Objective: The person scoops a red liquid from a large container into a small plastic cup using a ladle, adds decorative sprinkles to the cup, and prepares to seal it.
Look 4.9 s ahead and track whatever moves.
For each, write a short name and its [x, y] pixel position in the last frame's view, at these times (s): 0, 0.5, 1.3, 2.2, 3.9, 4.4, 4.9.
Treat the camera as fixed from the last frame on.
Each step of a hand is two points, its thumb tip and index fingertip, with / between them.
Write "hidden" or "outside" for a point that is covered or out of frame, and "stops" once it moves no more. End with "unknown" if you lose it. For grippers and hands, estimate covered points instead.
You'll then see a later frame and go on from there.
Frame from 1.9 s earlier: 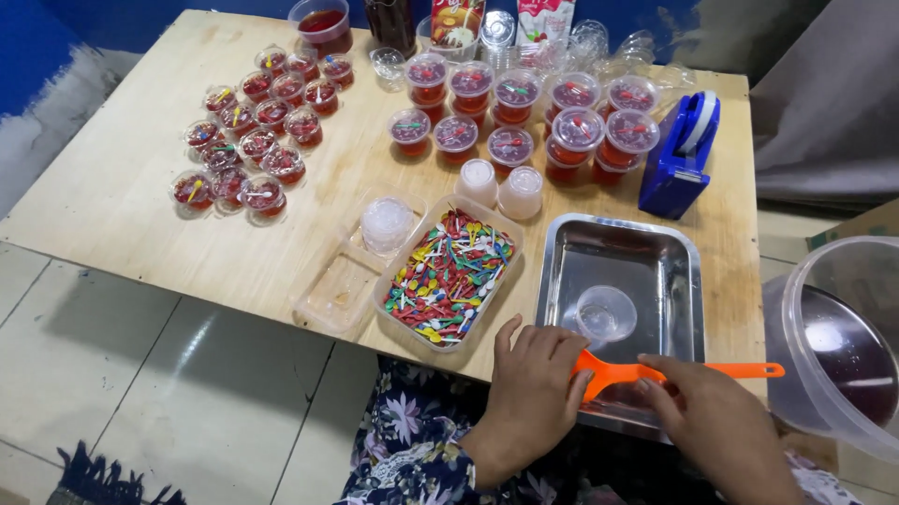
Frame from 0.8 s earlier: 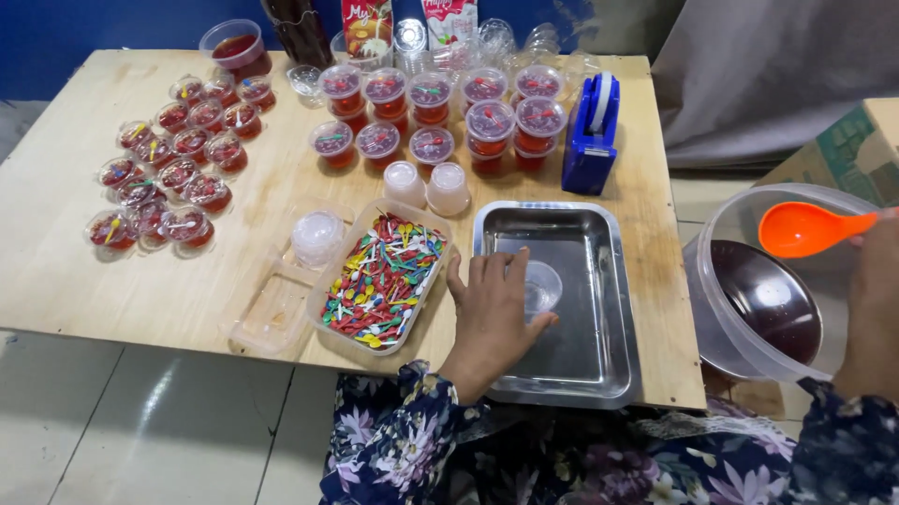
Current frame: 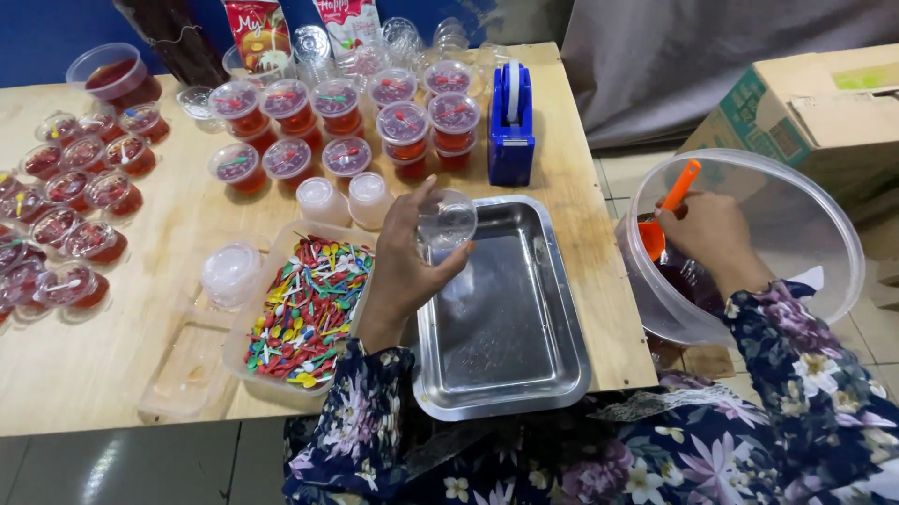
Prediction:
orange plastic ladle: [669, 208] [678, 193] [687, 188] [691, 190] [725, 167] [599, 229] [574, 256]
small clear plastic cup: [445, 220] [445, 220] [451, 227] [453, 230] [469, 249] stops
left hand: [470, 244]/[433, 175] [469, 244]/[436, 183] [474, 252]/[440, 189] [477, 255]/[441, 188] [485, 280]/[467, 215] stops
right hand: [663, 209]/[663, 214] [676, 195]/[666, 201] [677, 187]/[678, 204] [677, 187]/[684, 213] [814, 153]/[792, 149] [576, 220]/[589, 215] [563, 263]/[575, 249]

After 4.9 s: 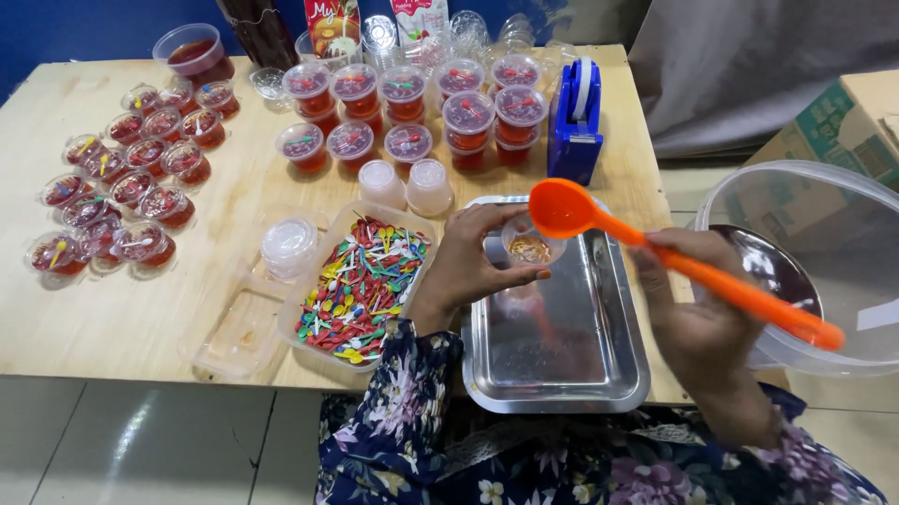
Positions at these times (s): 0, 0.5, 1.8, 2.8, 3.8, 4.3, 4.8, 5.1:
orange plastic ladle: [653, 250] [840, 216] hidden [601, 257] [775, 254] [807, 244] [765, 224] [721, 204]
right hand: [640, 256]/[655, 243] outside/[889, 189] unknown

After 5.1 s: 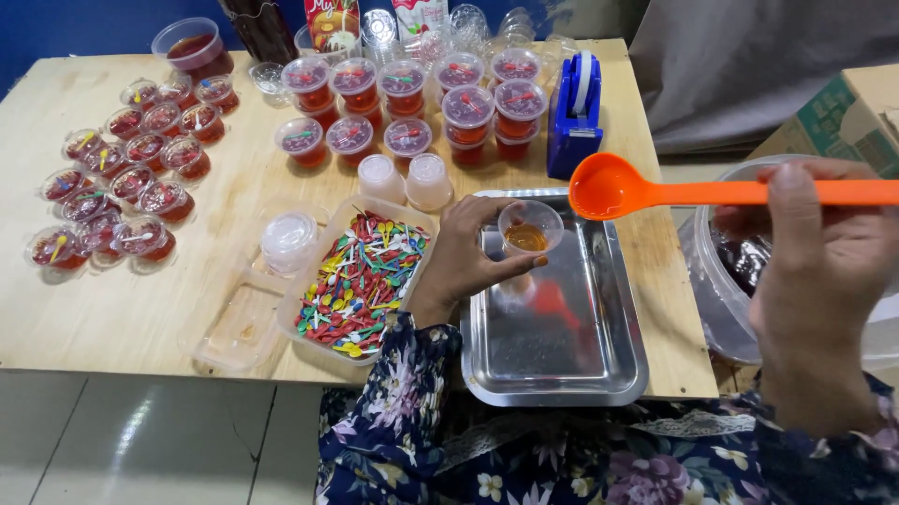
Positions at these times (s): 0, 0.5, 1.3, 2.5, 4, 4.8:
orange plastic ladle: [716, 192] [629, 233] [822, 208] hidden [840, 196] [803, 237]
right hand: [784, 162]/[777, 173] [636, 232]/[638, 225] [876, 196]/[851, 207] unknown

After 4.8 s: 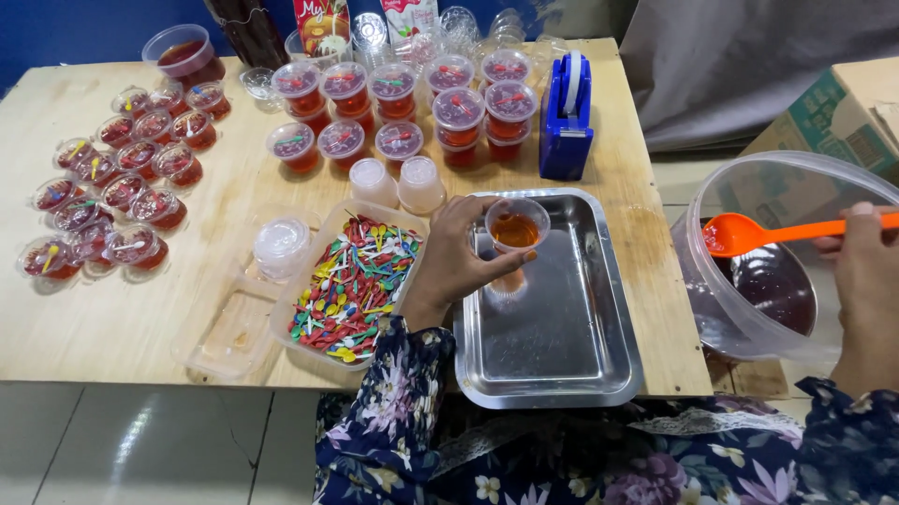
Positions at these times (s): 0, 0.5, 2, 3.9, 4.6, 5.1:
orange plastic ladle: [798, 231] hidden [835, 185] hidden [616, 237] [716, 205]

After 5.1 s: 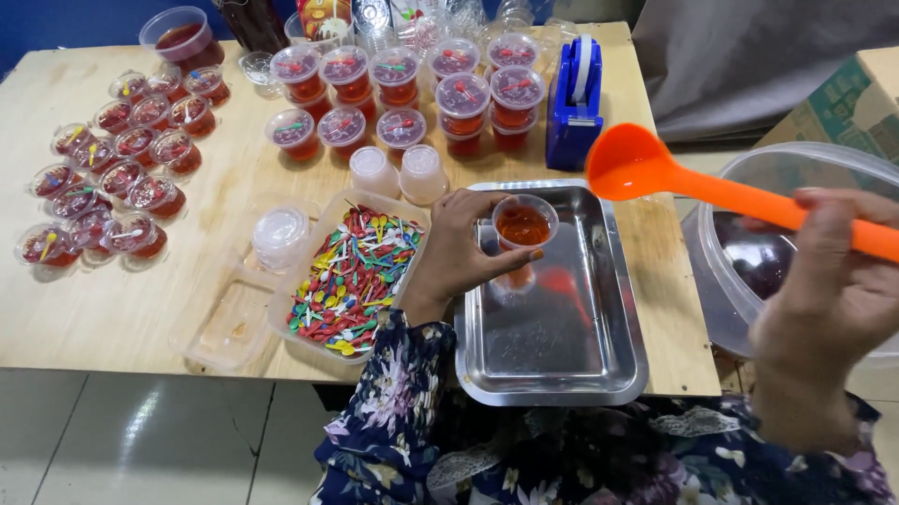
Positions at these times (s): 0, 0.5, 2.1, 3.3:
orange plastic ladle: [730, 196] [826, 207] [770, 186] [837, 187]
right hand: [835, 204]/[805, 203] [872, 196]/[857, 205] outside/[855, 187] [890, 191]/[869, 218]

